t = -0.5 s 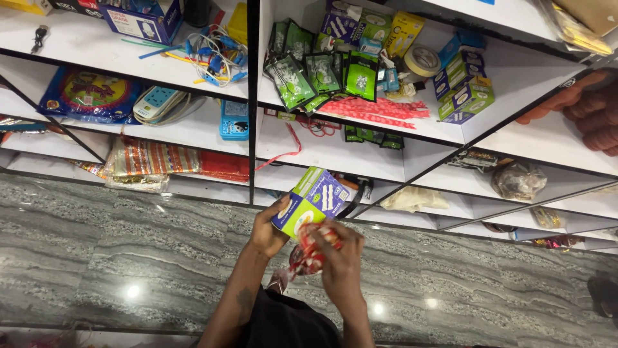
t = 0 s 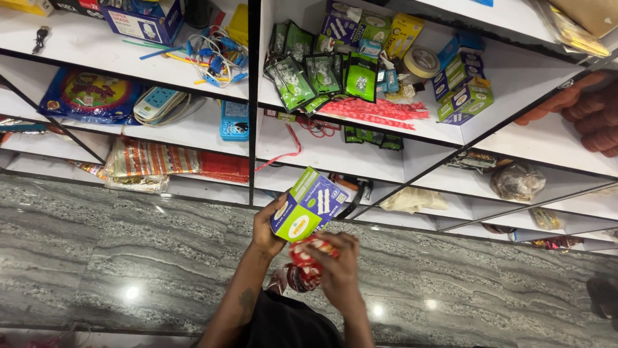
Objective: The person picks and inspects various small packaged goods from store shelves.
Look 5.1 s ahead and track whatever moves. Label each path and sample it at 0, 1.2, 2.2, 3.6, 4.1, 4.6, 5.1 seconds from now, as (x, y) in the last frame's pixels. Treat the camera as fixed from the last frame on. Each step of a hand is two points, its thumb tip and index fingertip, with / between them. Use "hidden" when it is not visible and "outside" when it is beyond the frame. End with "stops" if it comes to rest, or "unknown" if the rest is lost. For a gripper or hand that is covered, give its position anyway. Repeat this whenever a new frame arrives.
green and purple cardboard box: (309, 205) (318, 206) (316, 210) (314, 207) (322, 214) (317, 199) (315, 197)
red and white patterned cloth: (308, 262) (304, 246) (314, 247) (309, 251) (312, 255) (332, 246) (324, 248)
left hand: (281, 199)/(299, 188) (293, 203)/(309, 192) (289, 204)/(307, 192) (289, 203)/(306, 190) (302, 208)/(316, 193) (304, 203)/(316, 198) (308, 207)/(318, 203)
right hand: (319, 254)/(307, 249) (325, 251)/(309, 230) (336, 247)/(323, 231) (318, 255)/(304, 252) (338, 236)/(334, 223) (353, 243)/(354, 231) (343, 240)/(346, 222)

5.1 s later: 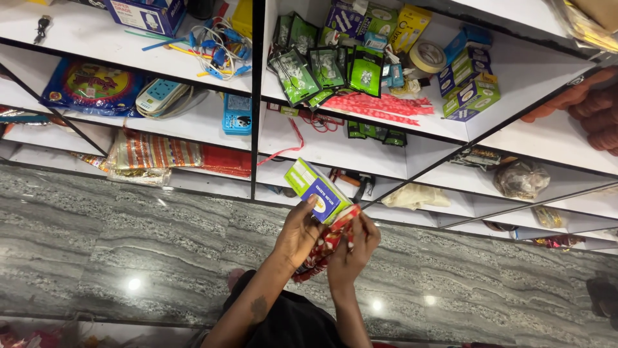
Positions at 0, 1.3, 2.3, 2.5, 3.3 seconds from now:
left hand: (311, 201)/(322, 198) (308, 199)/(312, 188) (320, 208)/(317, 191) (321, 209)/(316, 189) (316, 206)/(313, 189)
right hand: (346, 235)/(349, 217) (340, 238)/(339, 224) (340, 240)/(350, 221) stops

